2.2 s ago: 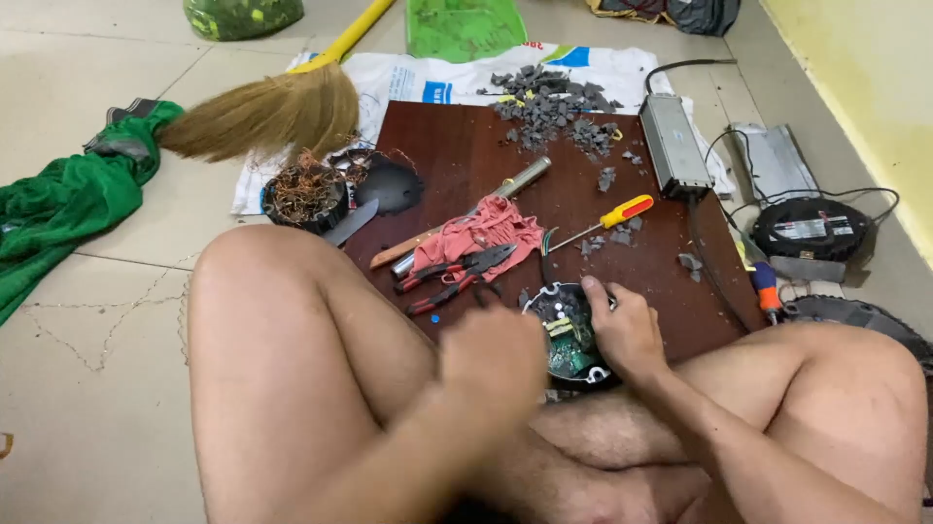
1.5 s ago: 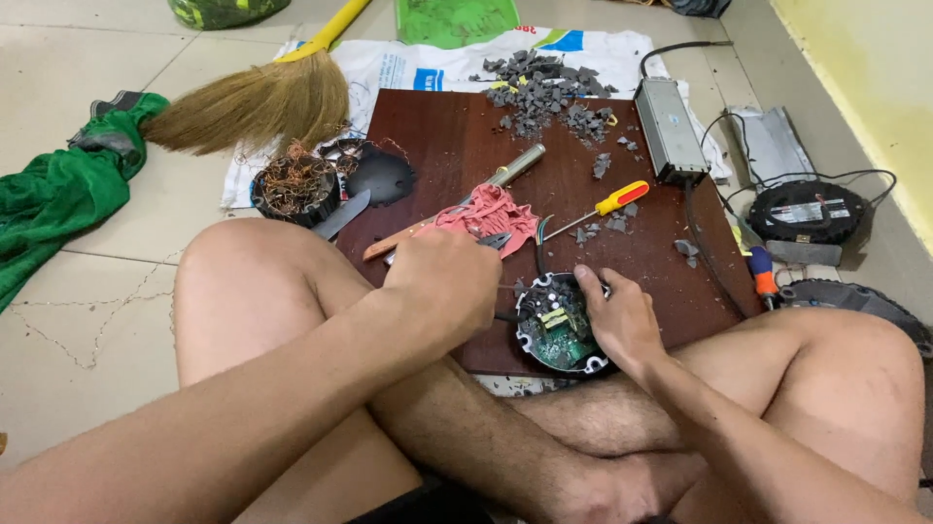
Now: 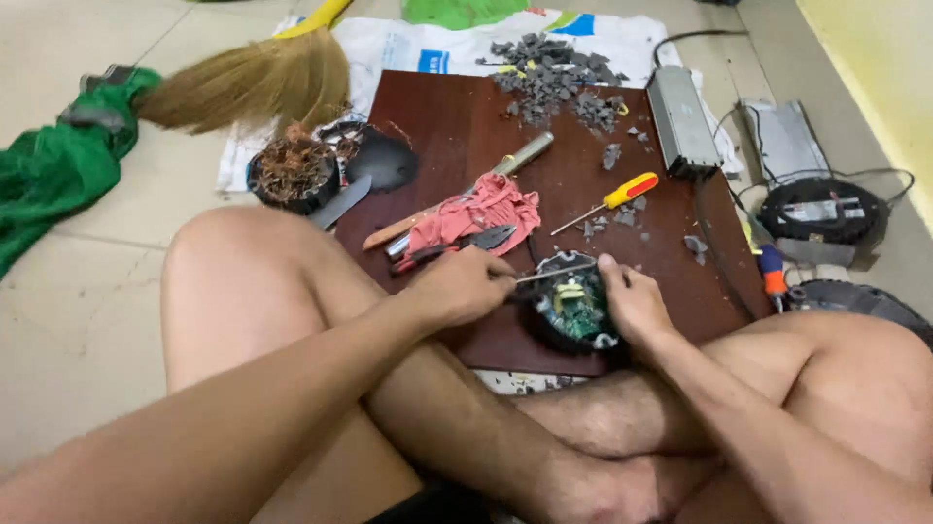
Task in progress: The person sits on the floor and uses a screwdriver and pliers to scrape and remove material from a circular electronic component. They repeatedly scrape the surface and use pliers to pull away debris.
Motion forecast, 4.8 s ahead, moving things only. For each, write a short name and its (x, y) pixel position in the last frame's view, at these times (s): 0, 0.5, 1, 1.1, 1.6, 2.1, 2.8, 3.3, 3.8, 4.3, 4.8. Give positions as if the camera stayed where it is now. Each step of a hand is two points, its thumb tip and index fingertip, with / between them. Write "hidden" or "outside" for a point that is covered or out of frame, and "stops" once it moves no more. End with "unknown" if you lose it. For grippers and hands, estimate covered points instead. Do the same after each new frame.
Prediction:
round black housing with green circuit board: (574, 303) (565, 318) (574, 328) (573, 327) (569, 331) (571, 328) (565, 331) (563, 334) (562, 336) (562, 335) (557, 325)
long screwdriver with dark blue handle: (519, 279) (509, 286) (497, 293) (507, 292) (499, 291) (492, 291) (489, 277) (483, 272) (490, 267) (505, 294) (522, 323)
left hand: (507, 287)/(518, 284) (499, 277)/(488, 279) (483, 294)/(464, 299) (484, 294)/(469, 299) (499, 281)/(488, 282) (481, 288)/(494, 289) (476, 282)/(481, 286) (469, 273)/(455, 279) (482, 263)/(468, 271) (500, 323)/(490, 330) (510, 361)/(503, 347)
right hand: (596, 257)/(607, 274) (596, 259)/(590, 275) (559, 298)/(578, 298) (558, 298)/(576, 297) (561, 282)/(563, 296) (573, 274)/(577, 289) (555, 323)/(566, 298) (552, 323)/(565, 301) (551, 326)/(565, 305) (550, 324)/(564, 309) (555, 311)/(577, 293)

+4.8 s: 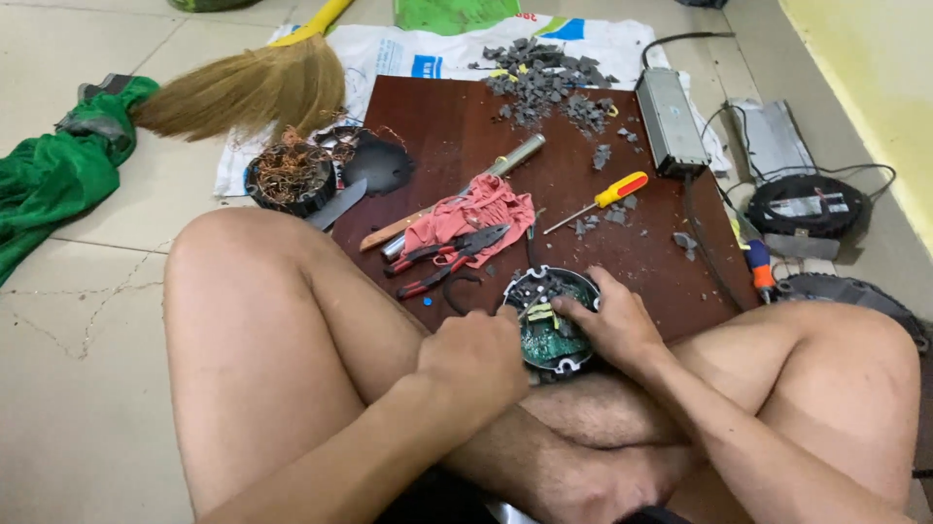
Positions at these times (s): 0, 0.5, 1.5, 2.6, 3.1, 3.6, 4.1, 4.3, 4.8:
round black housing with green circuit board: (553, 322) (560, 330) (556, 321) (559, 307) (554, 304) (556, 305) (559, 296) (561, 296) (557, 308)
long screwdriver with dark blue handle: (518, 319) (516, 311) (525, 308) (547, 316) (540, 319) (532, 322) (551, 314) (538, 313) (509, 309)
left hand: (505, 356)/(499, 343) (498, 331)/(503, 339) (505, 323)/(523, 323) (544, 340)/(546, 327) (503, 322)/(511, 326) (505, 362)/(512, 335) (543, 350)/(533, 342) (507, 345)/(515, 338) (487, 322)/(511, 317)
right hand: (550, 307)/(572, 290) (559, 286)/(569, 293) (553, 312)/(577, 289) (566, 297)/(596, 279) (568, 315)/(580, 276) (592, 306)/(593, 281) (585, 306)/(580, 284) (590, 307)/(587, 284) (576, 288)/(591, 275)

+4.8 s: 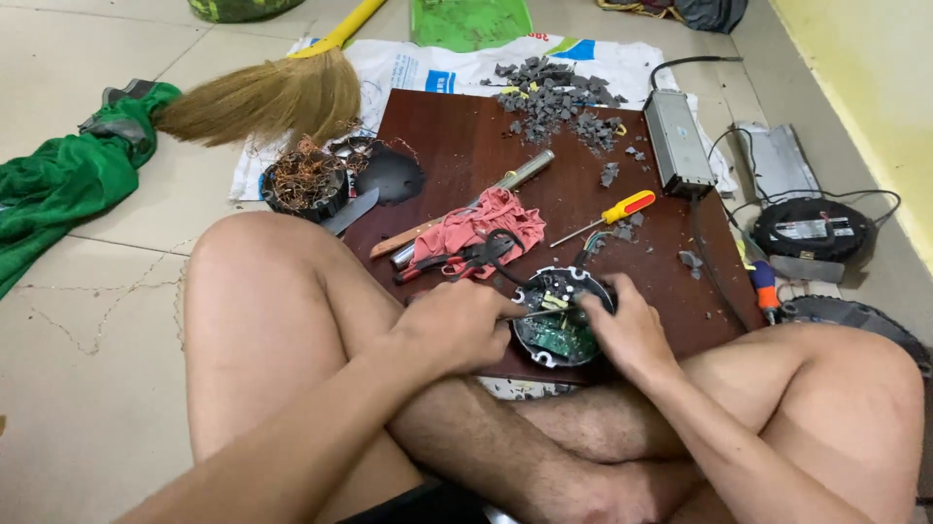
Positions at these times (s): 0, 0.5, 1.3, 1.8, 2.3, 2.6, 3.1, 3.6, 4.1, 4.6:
round black housing with green circuit board: (561, 317) (561, 317) (559, 317) (555, 319) (561, 318) (546, 312) (545, 318) (536, 339) (535, 321) (538, 354)
long screwdriver with dark blue handle: (515, 317) (505, 322) (502, 335) (503, 339) (506, 341) (506, 339) (505, 327) hidden hidden hidden
left hand: (493, 329)/(516, 325) (493, 335)/(485, 331) (492, 344)/(487, 349) (493, 349)/(499, 352) (496, 347)/(495, 356) (494, 347)/(493, 357) (490, 327)/(496, 350) (557, 258)/(569, 282) (538, 373)/(533, 381) (534, 303)/(519, 305)
right hand: (581, 297)/(596, 285) (583, 304)/(590, 284) (577, 316)/(587, 290) (578, 322)/(585, 294) (578, 323)/(590, 292) (586, 313)/(587, 300) (556, 326)/(570, 312) (564, 325)/(573, 311) (574, 331)/(580, 318) (572, 332)/(572, 315)

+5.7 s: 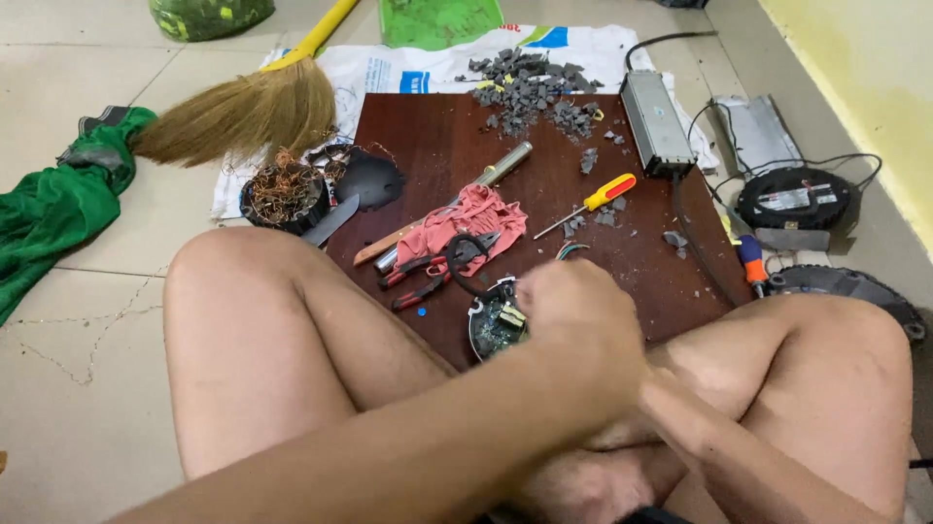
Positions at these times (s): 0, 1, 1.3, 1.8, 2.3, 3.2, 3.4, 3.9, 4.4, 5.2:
round black housing with green circuit board: (507, 323) (530, 331) (546, 296) (589, 175) (592, 269) (584, 319) (584, 320) (576, 322) (568, 323) (593, 329)
long screwdriver with dark blue handle: hidden (488, 305) (476, 269) (430, 225) (476, 269) (521, 317) (529, 308) (533, 270) (496, 233) hidden
left hand: (587, 345)/(568, 352) (483, 313)/(487, 314) (456, 280)/(468, 274) (419, 224)/(433, 234) (463, 297)/(479, 270) (507, 324)/(519, 336) (518, 313)/(525, 325) (551, 253)/(510, 269) (502, 224)/(475, 217) (529, 280)/(527, 295)
right hand: (551, 319)/(546, 295) (564, 324)/(563, 307) (576, 299)/(570, 293) (577, 203)/(540, 194) (623, 249)/(622, 236) (579, 299)/(587, 286) (581, 296)/(581, 281) (579, 298)/(570, 275) (575, 280)/(579, 278) (604, 264)/(604, 304)

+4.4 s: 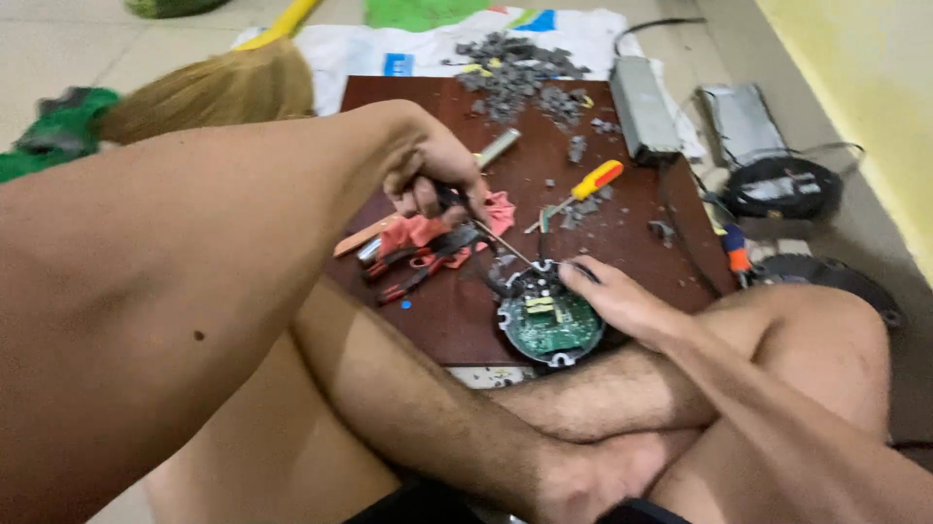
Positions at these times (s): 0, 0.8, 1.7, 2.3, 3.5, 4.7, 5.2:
round black housing with green circuit board: (551, 313) (576, 318) (559, 288) (567, 288) (584, 286) (571, 295) (565, 289)
long screwdriver with dark blue handle: (475, 223) hidden (491, 277) (480, 290) hidden hidden hidden
left hand: (481, 213)/(453, 207) (510, 271)/(508, 286) (470, 278)/(482, 286) (464, 302)/(475, 306) (540, 330)/(544, 326) (533, 347)/(522, 343) (572, 370)/(544, 337)
right hand: (557, 270)/(561, 267) (587, 252)/(587, 292) (582, 263)/(584, 245) (586, 265)/(590, 249) (595, 269)/(605, 262) (566, 266)/(612, 270) (567, 268)/(613, 268)

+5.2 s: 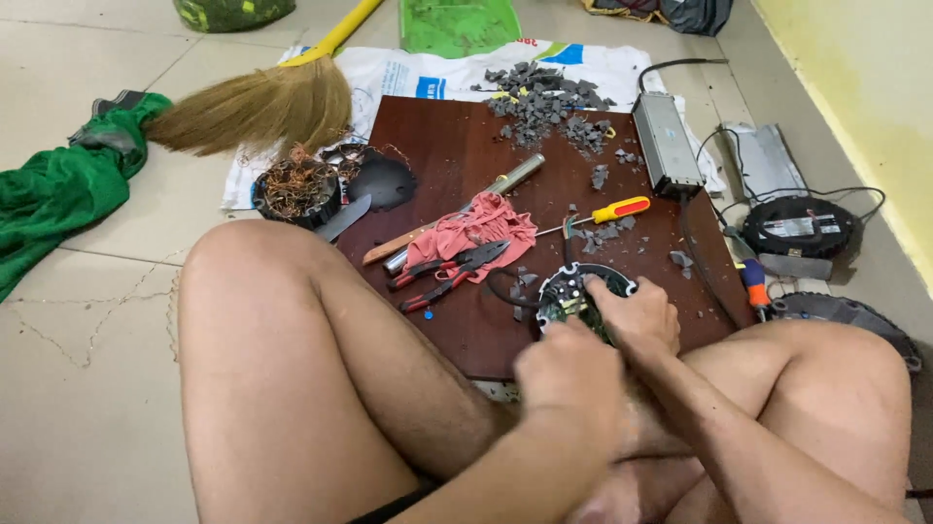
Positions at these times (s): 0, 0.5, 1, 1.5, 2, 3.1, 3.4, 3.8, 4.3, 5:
round black housing with green circuit board: (586, 304) (591, 308) (582, 307) (585, 305) (589, 311) (656, 239) (677, 253) (675, 255) (636, 296) (630, 307)
long screwdriver with dark blue handle: hidden (523, 265) (535, 295) hidden hidden (493, 265) (495, 271) hidden hidden hidden
left hand: (593, 382)/(567, 349) (511, 310)/(516, 279) (520, 305)/(527, 308) (535, 340)/(541, 309) (523, 343)/(525, 343) (486, 268)/(486, 266) (492, 280)/(497, 270) (478, 274)/(475, 254) (526, 243)/(519, 240) (532, 237)/(527, 230)
right hand: (590, 284)/(634, 287) (585, 280)/(630, 289) (582, 302)/(601, 298) (584, 300)/(604, 298) (589, 304)/(609, 307) (690, 259)/(683, 218) (705, 259)/(707, 225) (669, 250)/(690, 246) (652, 259)/(679, 262) (620, 278)/(644, 279)

